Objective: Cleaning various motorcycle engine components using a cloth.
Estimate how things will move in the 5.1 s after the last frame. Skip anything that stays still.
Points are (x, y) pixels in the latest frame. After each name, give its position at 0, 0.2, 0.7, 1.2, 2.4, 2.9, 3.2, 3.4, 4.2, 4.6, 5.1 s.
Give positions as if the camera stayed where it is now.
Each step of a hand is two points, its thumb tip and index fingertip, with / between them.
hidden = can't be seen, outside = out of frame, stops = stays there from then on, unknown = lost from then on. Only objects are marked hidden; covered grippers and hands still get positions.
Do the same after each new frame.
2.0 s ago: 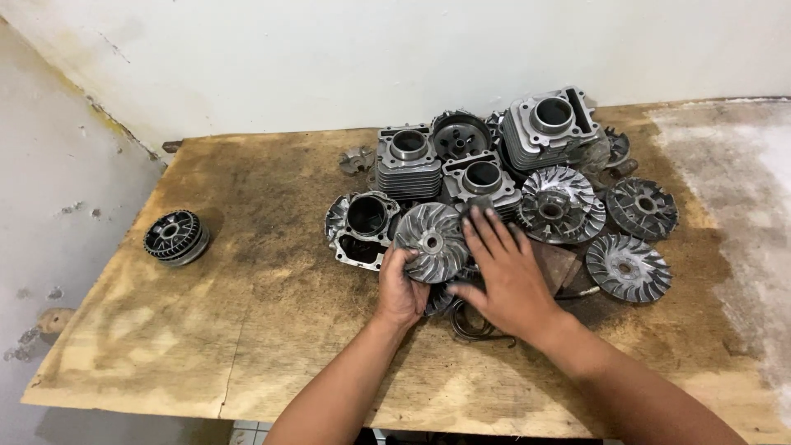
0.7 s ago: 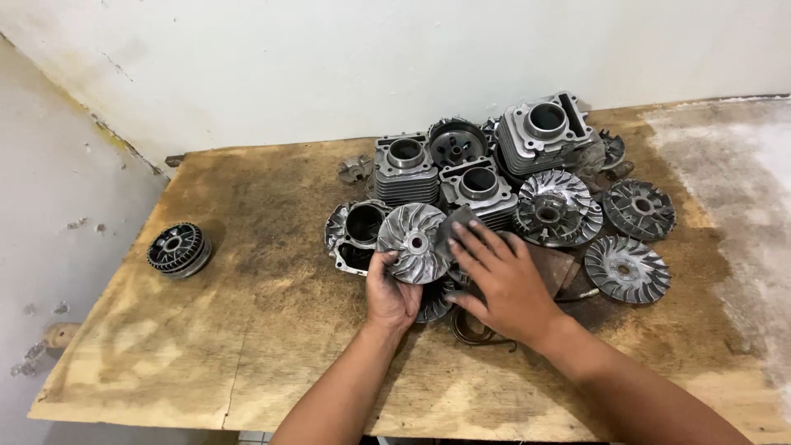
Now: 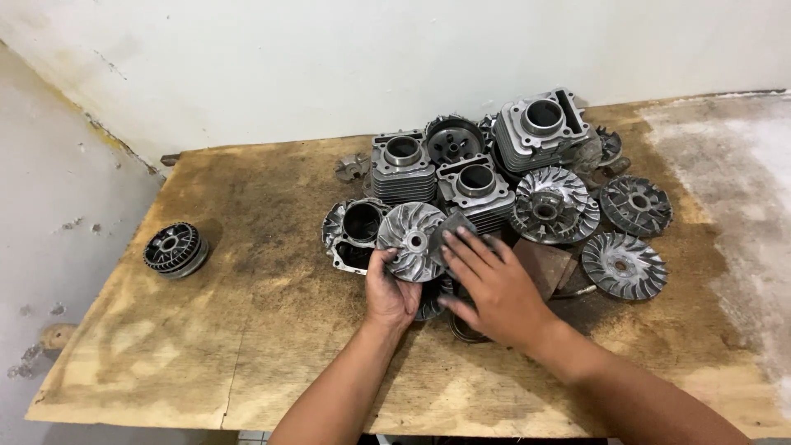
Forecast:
silver finned pulley disc: (414, 242) (417, 242) (419, 245) (432, 247) (462, 257) (491, 265) (460, 265) hidden (505, 241) (522, 276) (565, 387)
small dark gray cleaning cloth: (450, 236) (431, 261) (453, 235) (444, 247) (461, 237) (498, 230) (517, 265) hidden hidden hidden outside
left hand: (398, 249)/(396, 227) (387, 254)/(396, 245) (394, 255)/(396, 237) (400, 258)/(402, 239) (417, 260)/(421, 243) (413, 256)/(419, 235) (393, 253)/(394, 229) (401, 249)/(395, 208) (488, 261)/(457, 181) (467, 289)/(441, 192) (436, 298)/(410, 213)
right hand: (439, 300)/(439, 249) (430, 317)/(421, 275) (444, 296)/(442, 247) (438, 303)/(430, 259) (442, 320)/(434, 254) (464, 274)/(463, 230) (482, 259)/(498, 256) (463, 278)/(472, 227) (505, 252)/(517, 201) (502, 263)/(508, 201) (477, 283)/(481, 228)

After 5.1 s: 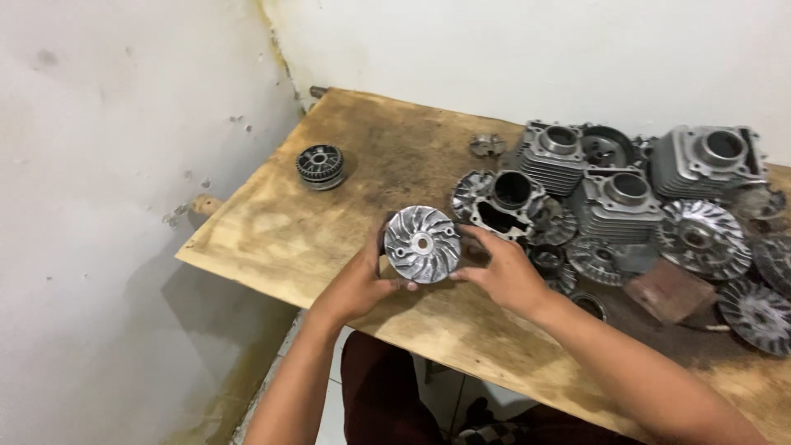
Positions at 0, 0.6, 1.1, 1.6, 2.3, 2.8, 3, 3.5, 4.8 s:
silver finned pulley disc: (423, 244) (398, 245) (390, 240) (392, 238) (225, 325) stops
left hand: (414, 290)/(391, 213) (380, 281)/(367, 216) (372, 270)/(360, 214) (372, 266)/(358, 214) (360, 273)/(333, 215) (424, 315)/(403, 261) (473, 355)/(468, 289) (527, 386)/(523, 353) (534, 400)/(527, 357)
right hand: (454, 278)/(457, 228) (418, 275)/(429, 231) (408, 265)/(416, 231) (408, 262)/(419, 230) (401, 271)/(417, 230) (456, 335)/(448, 289) (508, 358)/(492, 314) (560, 380)/(549, 355) (573, 384)/(555, 359)

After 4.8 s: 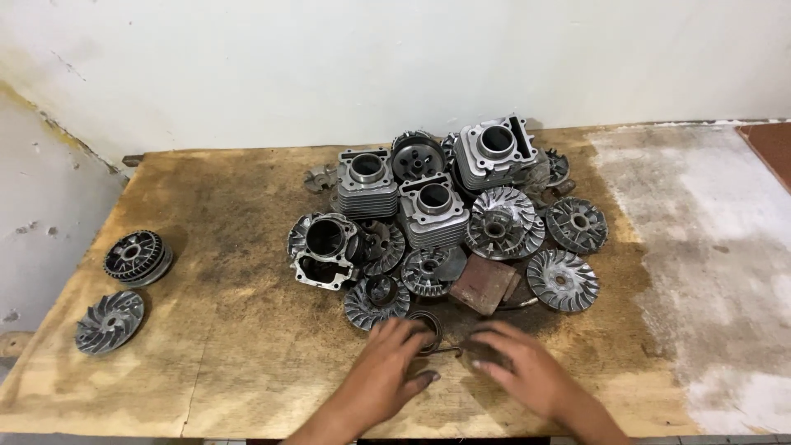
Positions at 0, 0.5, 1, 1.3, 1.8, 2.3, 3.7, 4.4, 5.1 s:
small dark gray cleaning cloth: (451, 265) hidden hidden hidden hidden hidden (413, 251) (410, 251) (367, 239)
dark ribbed variator pulley: (497, 227) (497, 227) (497, 227) (497, 220) (502, 221) (506, 214) (320, 238) (319, 237) (339, 241)
left hand: (438, 376)/(436, 338) (471, 266)/(466, 210) (493, 266)/(487, 205) (492, 264)/(487, 203) (492, 258)/(489, 200) (498, 250)/(487, 191) (305, 237)/(353, 228) (308, 241)/(345, 230) (322, 248)/(358, 238)
right hand: (481, 363)/(468, 340) (501, 239)/(504, 214) (500, 243)/(514, 218) (500, 261)/(513, 221) (502, 257)/(516, 221) (502, 248)/(517, 212) (438, 244)/(433, 233) (421, 269)/(426, 256) (396, 285)/(391, 266)

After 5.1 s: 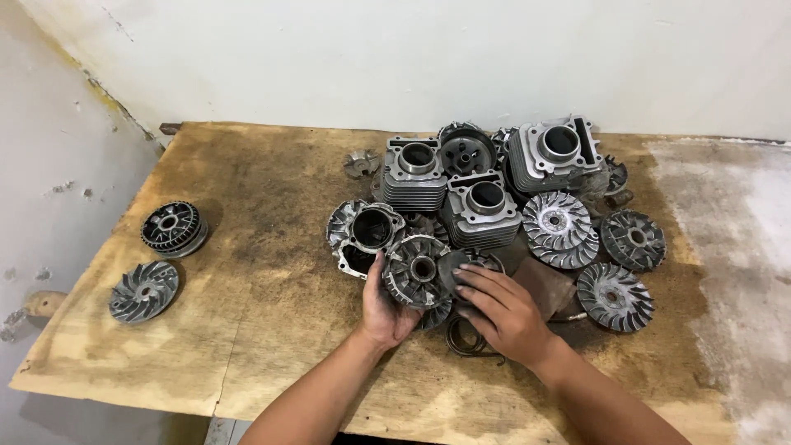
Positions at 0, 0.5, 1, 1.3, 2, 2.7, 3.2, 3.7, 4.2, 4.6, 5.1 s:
small dark gray cleaning cloth: (454, 271) (461, 267) (450, 289) (457, 278) (451, 300) (448, 306) (457, 287) (443, 305) (456, 276) (452, 296) (466, 271)
left hand: (375, 252)/(413, 242) (378, 255)/(416, 246) (370, 253)/(401, 241) (369, 256)/(400, 244) (371, 262)/(405, 246) (370, 263)/(406, 251) (370, 265)/(402, 247) (363, 260)/(393, 244) (373, 263)/(407, 244) stops
right hand: (457, 305)/(455, 285) (472, 292)/(459, 277) (457, 315)/(443, 297) (462, 304)/(444, 287) (467, 315)/(446, 302) (461, 319)/(445, 313) (457, 303)/(445, 286) (447, 320)/(432, 303) (462, 305)/(448, 272) (463, 312)/(445, 291) (470, 295)/(455, 269)

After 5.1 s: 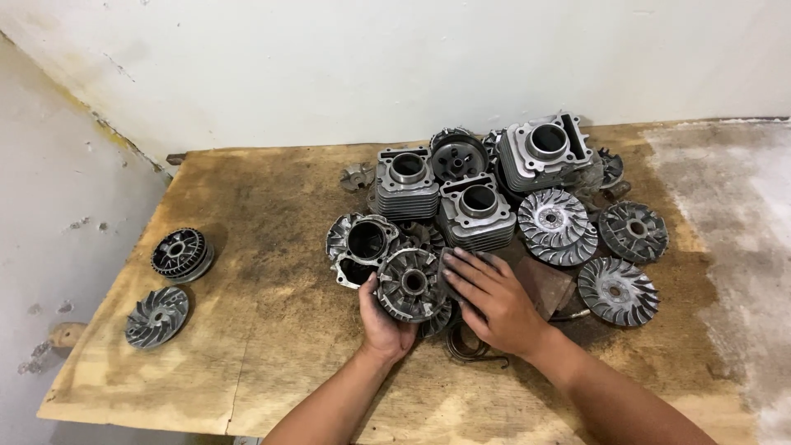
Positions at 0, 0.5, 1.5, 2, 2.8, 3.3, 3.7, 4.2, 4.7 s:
small dark gray cleaning cloth: (454, 273) (442, 310) (445, 298) (458, 279) (450, 297) (460, 275) (456, 293) (474, 263) (471, 268)
dark ribbed variator pulley: (413, 283) (408, 283) (409, 283) (405, 282) (414, 285) (417, 288) (417, 288) (422, 295) (431, 296)
left hand: (367, 273)/(397, 256) (361, 273)/(392, 256) (365, 272)/(395, 257) (360, 271)/(391, 255) (369, 268)/(401, 254) (377, 269)/(408, 257) (374, 268)/(408, 255) (381, 272)/(416, 260) (391, 272)/(428, 263)
right hand: (460, 297)/(442, 272) (450, 343)/(433, 319) (450, 310)/(436, 301) (460, 296)/(447, 284) (455, 311)/(439, 304) (462, 290)/(450, 282) (460, 306)/(442, 302) (479, 279)/(464, 270) (487, 289)/(458, 275)

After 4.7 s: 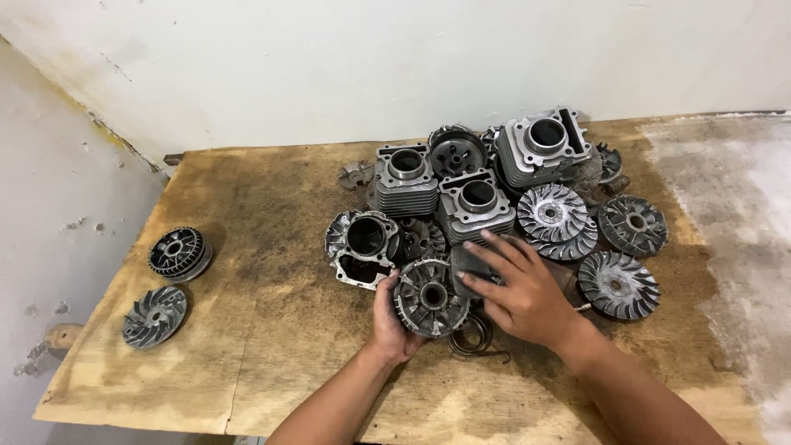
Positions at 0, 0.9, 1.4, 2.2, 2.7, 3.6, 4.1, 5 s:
small dark gray cleaning cloth: (471, 268) (483, 266) (477, 279) (449, 269) (454, 276) (468, 270) (455, 277) (450, 278)
dark ribbed variator pulley: (431, 297) (437, 298) (442, 304) (420, 284) (421, 288) (424, 298) (428, 298) (435, 305)
left hand: (391, 273)/(428, 263) (395, 274)/(432, 264) (401, 279)/(446, 271) (378, 258)/(418, 246) (376, 265)/(419, 259) (383, 271)/(426, 261) (385, 271)/(435, 262) (397, 276)/(443, 270)
right hand: (487, 289)/(458, 275) (490, 294)/(476, 275) (486, 310)/(471, 291) (455, 311)/(441, 276) (456, 314)/(446, 282) (469, 316)/(458, 280) (469, 322)/(449, 285) (460, 328)/(443, 285)

